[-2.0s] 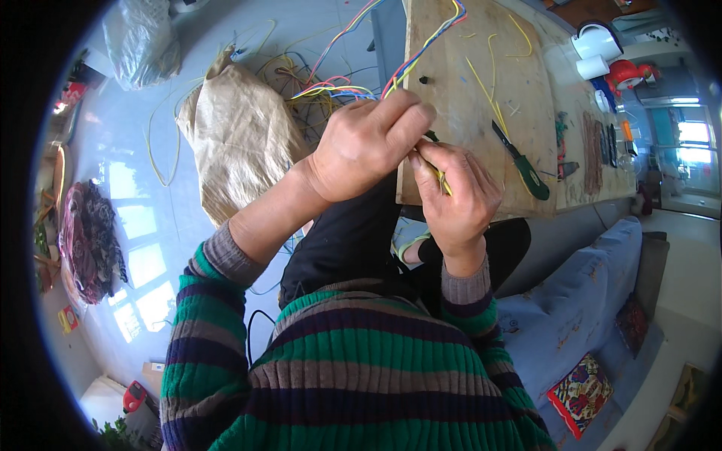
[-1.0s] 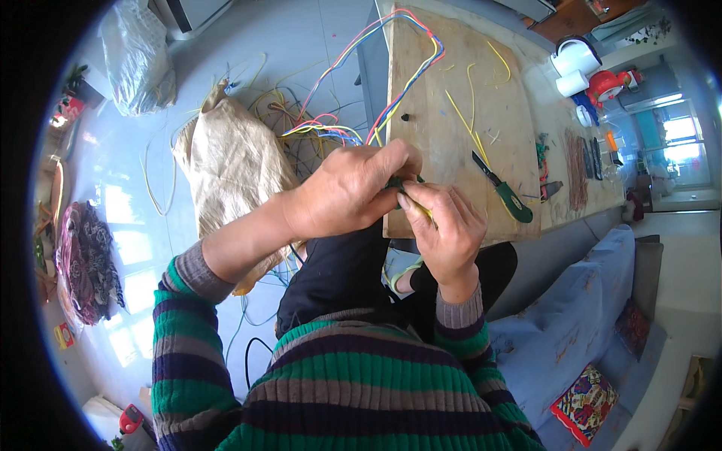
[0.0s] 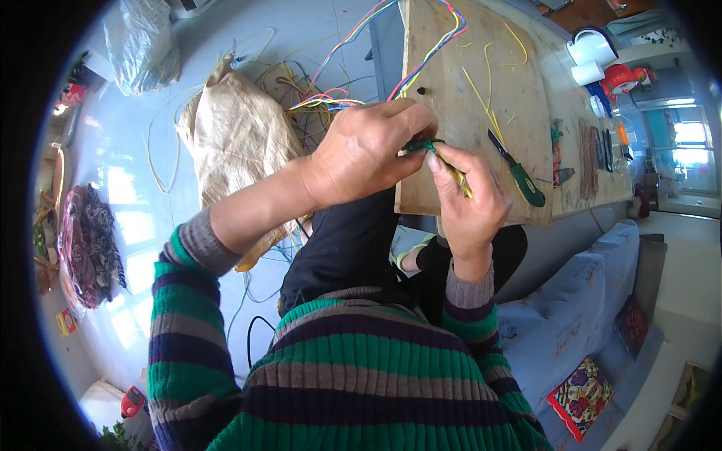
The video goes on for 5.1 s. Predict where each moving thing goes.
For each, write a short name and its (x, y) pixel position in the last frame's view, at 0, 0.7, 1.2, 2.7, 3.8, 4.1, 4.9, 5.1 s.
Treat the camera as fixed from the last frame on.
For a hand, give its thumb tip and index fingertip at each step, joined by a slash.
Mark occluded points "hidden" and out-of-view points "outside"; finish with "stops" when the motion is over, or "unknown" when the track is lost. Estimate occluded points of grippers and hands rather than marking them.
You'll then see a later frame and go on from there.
bundle of multicolored wires: (393, 97) (394, 87) (395, 98) (386, 122) (411, 98) (408, 99) (390, 126) (391, 126)
strip of green tape: (422, 145) (408, 157) (441, 139) (435, 155) (428, 162) (440, 155) (431, 163) (434, 162)
left hand: (413, 156)/(430, 128) (393, 169)/(414, 152) (401, 150)/(410, 142) (405, 159)/(425, 156) (420, 149)/(418, 142) (418, 157)/(415, 151) (415, 170)/(433, 170) (414, 167)/(429, 168)
right hand: (432, 157)/(443, 150) (416, 170)/(426, 158) (448, 153)/(459, 149) (448, 170)/(457, 162) (443, 178)/(452, 171) (452, 171)/(461, 167) (448, 173)/(456, 168) (446, 173)/(454, 168)

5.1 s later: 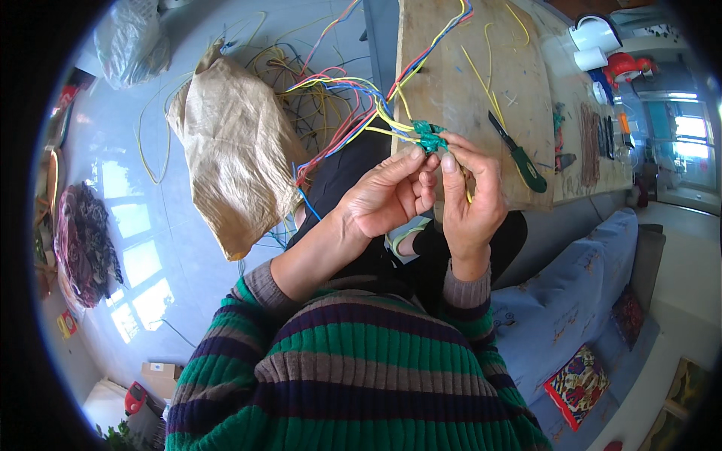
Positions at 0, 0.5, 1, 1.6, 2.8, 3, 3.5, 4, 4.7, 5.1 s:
bundle of multicolored wires: (384, 105) (384, 107) (388, 106) (408, 72) (394, 91) (394, 89) (402, 77) (380, 101) stops
strip of green tape: (430, 143) (428, 149) (432, 147) (416, 156) (411, 149) (426, 147) (425, 137) (431, 156) (419, 149) (423, 151)
left hand: (409, 148)/(425, 149) (411, 149)/(434, 155) (403, 166)/(422, 163) (420, 145)/(430, 139) (407, 157)/(418, 134) (414, 150)/(420, 138) (420, 124)/(422, 126) (415, 164)/(407, 128) (399, 161)/(398, 133) (372, 184)/(377, 151)
right hand: (443, 155)/(452, 149) (440, 158)/(445, 146) (447, 157)/(449, 148) (435, 165)/(439, 158) (424, 159)/(438, 129) (439, 157)/(448, 135) (451, 160)/(453, 147) (449, 156)/(455, 147) (423, 161)/(424, 145) (428, 163)/(427, 155)

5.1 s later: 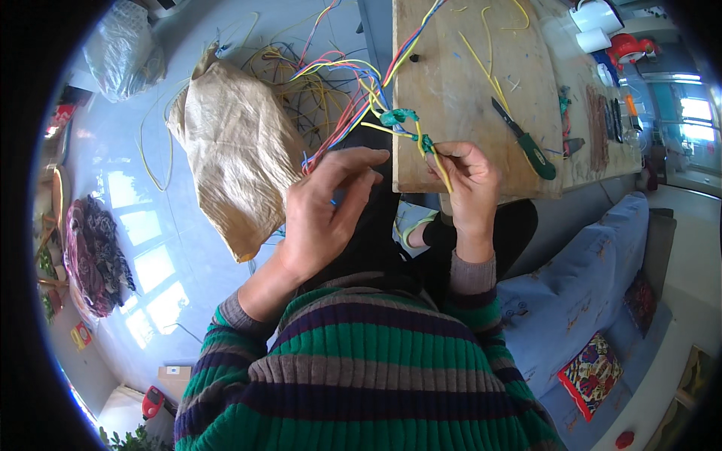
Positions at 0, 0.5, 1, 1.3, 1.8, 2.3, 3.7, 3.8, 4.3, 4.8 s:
bundle of multicolored wires: (376, 95) (371, 106) (379, 103) (375, 102) (368, 103) (377, 102) (378, 98) (376, 97) (391, 109) (384, 100)
strip of green tape: (425, 143) (421, 167) (439, 164) (434, 165) (428, 152) (452, 155) (460, 174) (442, 186) (527, 171) (532, 133)
left hand: (373, 180)/(376, 146) (400, 175)/(410, 152) (412, 154)/(423, 134) (410, 150)/(414, 134) (401, 148)/(404, 134) (411, 146)/(414, 129) (408, 143)/(415, 126) (407, 141)/(415, 126) (418, 172)/(438, 157) (408, 169)/(415, 159)
right hand: (432, 155)/(430, 147) (435, 155)/(437, 147) (444, 184)/(444, 178) (437, 193)/(440, 189) (436, 172)/(442, 170) (468, 177)/(474, 167) (479, 198)/(491, 197) (449, 231)/(460, 232) (569, 194)/(578, 191) (558, 154)/(562, 152)

